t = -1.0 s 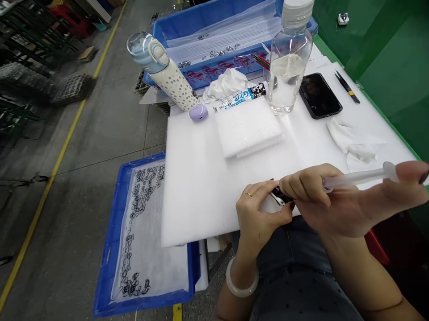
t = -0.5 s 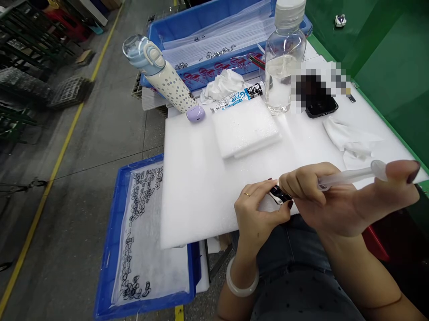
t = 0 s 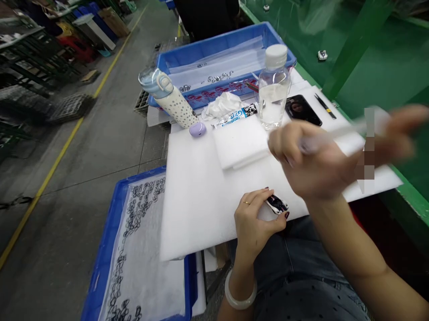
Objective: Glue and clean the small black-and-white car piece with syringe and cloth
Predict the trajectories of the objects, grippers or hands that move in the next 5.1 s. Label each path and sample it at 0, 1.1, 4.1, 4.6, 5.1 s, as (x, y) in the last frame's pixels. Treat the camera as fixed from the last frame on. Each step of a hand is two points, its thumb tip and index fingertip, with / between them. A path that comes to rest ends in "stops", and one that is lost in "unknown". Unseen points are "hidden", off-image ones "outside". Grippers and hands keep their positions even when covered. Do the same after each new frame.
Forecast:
black-and-white toy car: (276, 204) (260, 187) stops
clear glue syringe: (325, 139) (252, 125) stops
white wiping cloth: hidden (321, 224) hidden hidden (384, 172)
small black trim ring: hidden hidden (169, 186) (161, 202) (125, 214)
left hand: (279, 210)/(275, 193) (292, 203)/(287, 220) (172, 184)/(171, 184) (161, 199)/(163, 204) (116, 211)/(135, 205)
right hand: (315, 91)/(282, 150) (310, 189)/(318, 197) unknown

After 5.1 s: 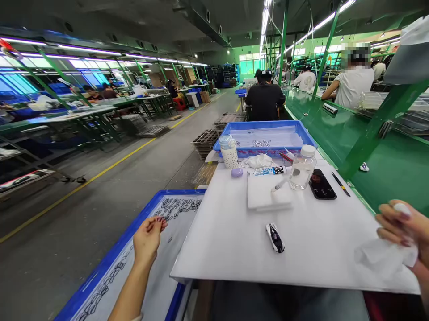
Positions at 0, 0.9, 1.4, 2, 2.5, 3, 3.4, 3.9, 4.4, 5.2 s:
white wiping cloth: (385, 256) (292, 296) (286, 240) (273, 254) (283, 233) (285, 238) (286, 238) (288, 238) (290, 244) (327, 232)
small black trim ring: (163, 220) (281, 246) (268, 242) (266, 246) (273, 238) hidden hidden hidden hidden hidden
left hand: (161, 215)/(170, 216) (281, 252)/(282, 245) (267, 243)/(269, 242) (269, 244)/(269, 242) (273, 240)/(273, 235) (277, 242)/(277, 235) (273, 241)/(273, 229) (277, 247)/(277, 224) (274, 248)/(273, 234) (272, 243)/(274, 232)
right hand: (397, 209)/(405, 224) (281, 243)/(283, 257) (286, 242)/(280, 240) (282, 251)/(275, 248) (286, 230)/(280, 233) (283, 235)/(280, 233) (282, 233)/(280, 233) (287, 234)/(284, 233) (286, 246)/(281, 240) (282, 245)/(283, 238)

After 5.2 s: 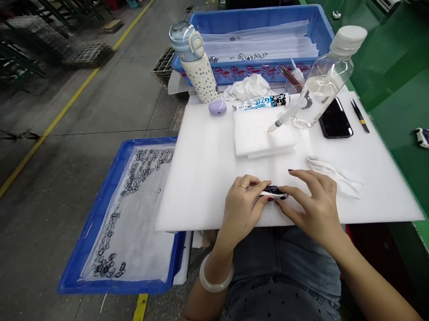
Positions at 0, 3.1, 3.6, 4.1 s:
black-and-white toy car: (273, 192) outside hidden hidden
black-and-white toy car: (422, 136) (320, 164) (286, 175) (289, 176)
right hand: (280, 195)/(283, 188) (330, 174)/(329, 153) (332, 113)/(356, 104) (323, 121)/(339, 113)

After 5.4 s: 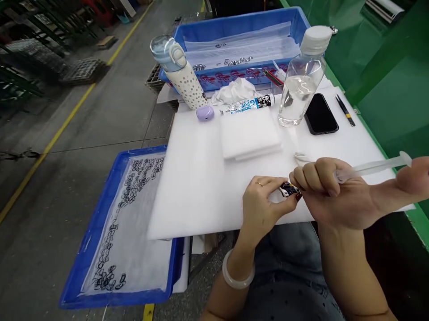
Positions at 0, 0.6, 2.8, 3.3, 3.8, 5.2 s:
black-and-white toy car: (288, 189) (289, 190) (272, 178) stops
clear glue syringe: (352, 172) hidden (253, 121) stops
white wiping cloth: (303, 159) (303, 159) hidden hidden (277, 208) (286, 211)
small black trim ring: hidden hidden hidden (146, 196) (253, 194) (280, 207)
left hand: (293, 195)/(293, 186) (294, 195)/(292, 189) (143, 204)/(145, 205) (140, 190)/(141, 192) (243, 201)/(249, 200) (280, 211)/(275, 205)

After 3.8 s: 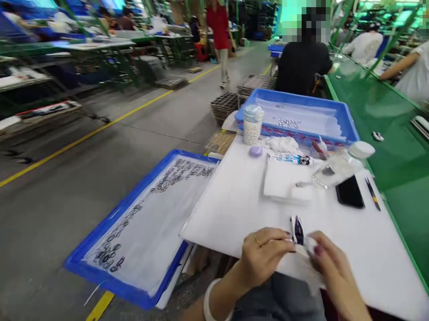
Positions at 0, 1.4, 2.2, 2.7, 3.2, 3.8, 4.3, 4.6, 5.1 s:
black-and-white toy car: (297, 230) (297, 230) (297, 230) (298, 230) (298, 231) (297, 231) (296, 241) stops
white wiping cloth: (308, 263) (317, 269) (336, 253) (315, 240) (312, 238) (311, 238) (321, 241) (306, 249) (302, 248)
small black trim ring: (292, 242) (308, 263) (298, 253) (302, 236) hidden hidden hidden hidden hidden
left hand: (282, 244)/(288, 245) (309, 267)/(302, 259) (299, 255)/(302, 249) (300, 239)/(304, 233) (295, 237)/(299, 223) (294, 236)/(299, 224) (302, 253)/(300, 229) (293, 244)/(297, 231) (289, 240)/(298, 231)
right hand: (308, 246)/(303, 256) (319, 280)/(312, 272) (337, 255)/(333, 254) (310, 237)/(305, 236) (308, 237)/(304, 236) (307, 236)/(304, 238) (322, 244)/(319, 241) (309, 256)/(304, 249) (302, 256)/(296, 249)

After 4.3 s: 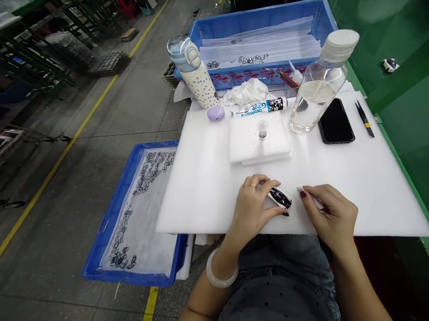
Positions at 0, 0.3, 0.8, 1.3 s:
white wiping cloth: (302, 192) (286, 204) (282, 204) (347, 179)
left hand: (286, 207)/(280, 185) (275, 202)/(277, 188) (270, 199)/(278, 188) (271, 198)/(280, 188)
right hand: (304, 194)/(300, 192) (292, 209)/(285, 204) (284, 211)/(278, 206) (309, 198)/(311, 190)

